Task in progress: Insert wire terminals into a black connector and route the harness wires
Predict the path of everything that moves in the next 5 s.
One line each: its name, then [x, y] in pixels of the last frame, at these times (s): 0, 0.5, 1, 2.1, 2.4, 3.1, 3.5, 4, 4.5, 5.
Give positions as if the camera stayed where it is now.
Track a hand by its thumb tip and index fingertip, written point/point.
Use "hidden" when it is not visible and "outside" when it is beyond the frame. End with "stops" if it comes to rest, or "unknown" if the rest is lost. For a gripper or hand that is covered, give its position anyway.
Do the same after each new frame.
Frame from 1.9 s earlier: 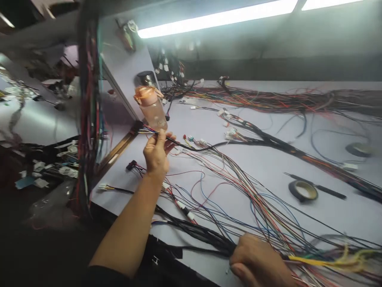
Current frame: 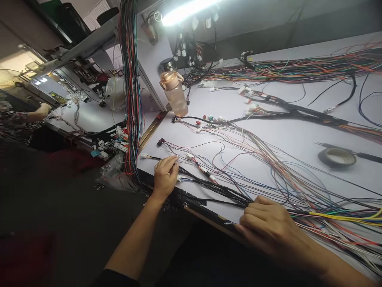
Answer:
black connector on taped cable branch: [174, 120] [174, 120] [174, 120] [166, 129] stops
black connector with loose red and blue wires: [161, 143] [160, 142] [157, 139] [162, 136] [163, 136] [166, 137] [166, 137] [165, 137] stops
left hand: [178, 164]/[180, 158] [161, 147]/[159, 133] [159, 141]/[154, 132] [164, 141]/[163, 133] [164, 141]/[163, 133] [167, 141]/[167, 135] [167, 141]/[167, 135] [166, 142]/[160, 132] stops
right hand: [240, 224]/[251, 234] [241, 223]/[248, 233] [231, 196]/[224, 193] [182, 128]/[183, 132] [184, 131]/[184, 134] [184, 131]/[187, 137] [184, 132]/[187, 137] [184, 132]/[187, 137] [180, 133]/[179, 127] [179, 131]/[182, 135]

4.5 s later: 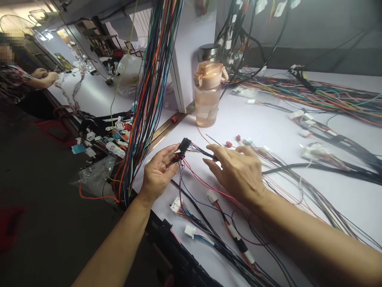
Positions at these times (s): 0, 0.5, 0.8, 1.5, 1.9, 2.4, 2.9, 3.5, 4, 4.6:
black connector on taped cable branch: [185, 144] [184, 144] [187, 143] [186, 145] [188, 133] [188, 143] stops
black connector with loose red and blue wires: [178, 156] [178, 156] [178, 158] [176, 157] [174, 157] [174, 158] [183, 152] [376, 202] [372, 213] outside
left hand: [180, 165]/[175, 146] [180, 165]/[174, 145] [181, 166]/[177, 146] [179, 165]/[176, 148] [178, 165]/[177, 151] [179, 164]/[177, 148] [192, 160]/[186, 145] outside/[373, 175] [379, 235]/[358, 196] outside
right hand: [208, 159]/[208, 148] [205, 154]/[207, 158] [204, 151]/[206, 165] [202, 153]/[205, 166] [209, 147]/[206, 144] unknown

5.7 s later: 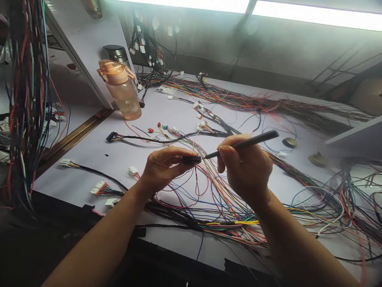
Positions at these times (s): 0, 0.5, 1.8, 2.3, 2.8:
black pen-shaped terminal pick: [241, 145] [235, 148] [233, 142] [227, 145] [238, 142]
right hand: [219, 148]/[219, 150] [214, 149]/[217, 151] [208, 148]/[209, 153] [205, 151]/[210, 157] [212, 145]/[214, 151]

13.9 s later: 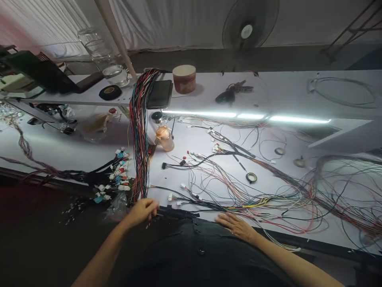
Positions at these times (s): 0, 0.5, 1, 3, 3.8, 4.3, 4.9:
black connector on taped cable branch: [164, 166] [165, 164] [164, 163] [170, 154] stops
black connector with loose red and blue wires: [183, 163] [183, 163] [183, 163] [190, 157] [210, 173] [209, 172] [207, 175]
black pen-shaped terminal pick: [241, 163] [241, 163] [241, 163] [241, 163] [238, 156] [243, 158] [236, 165]
left hand: [162, 204]/[157, 211] [167, 163]/[164, 166] [167, 162]/[164, 163] [176, 153]/[173, 156] [230, 169]/[226, 171] [231, 169]/[225, 169] [226, 175]/[221, 173]
right hand: [230, 228]/[217, 228] [232, 232]/[220, 225] [254, 219]/[247, 210] [200, 166]/[199, 170] [245, 159]/[247, 159] [245, 158]/[241, 165] [234, 165]/[234, 168]

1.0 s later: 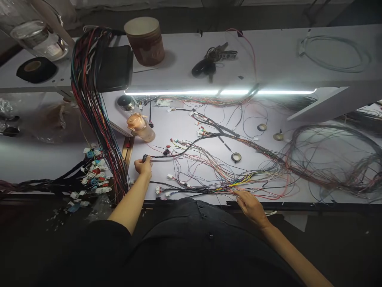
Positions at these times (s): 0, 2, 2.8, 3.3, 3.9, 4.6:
black connector on taped cable branch: [145, 158] [149, 148] stops
black connector with loose red and blue wires: [166, 152] [172, 148] [195, 162] [194, 162] [191, 166] [192, 178]
black pen-shaped terminal pick: [225, 143] [225, 143] [222, 139] [227, 142] [220, 152] [226, 155]
left hand: [148, 156]/[145, 157] [154, 147]/[152, 151] [213, 158]/[211, 159] [215, 158]/[209, 157] [209, 167]/[205, 164] [197, 175]/[198, 170]
right hand: [239, 198]/[232, 191] [182, 158]/[183, 162] [229, 142]/[231, 141] [229, 143]/[224, 150] [217, 154]/[217, 157] [210, 158]/[208, 161]

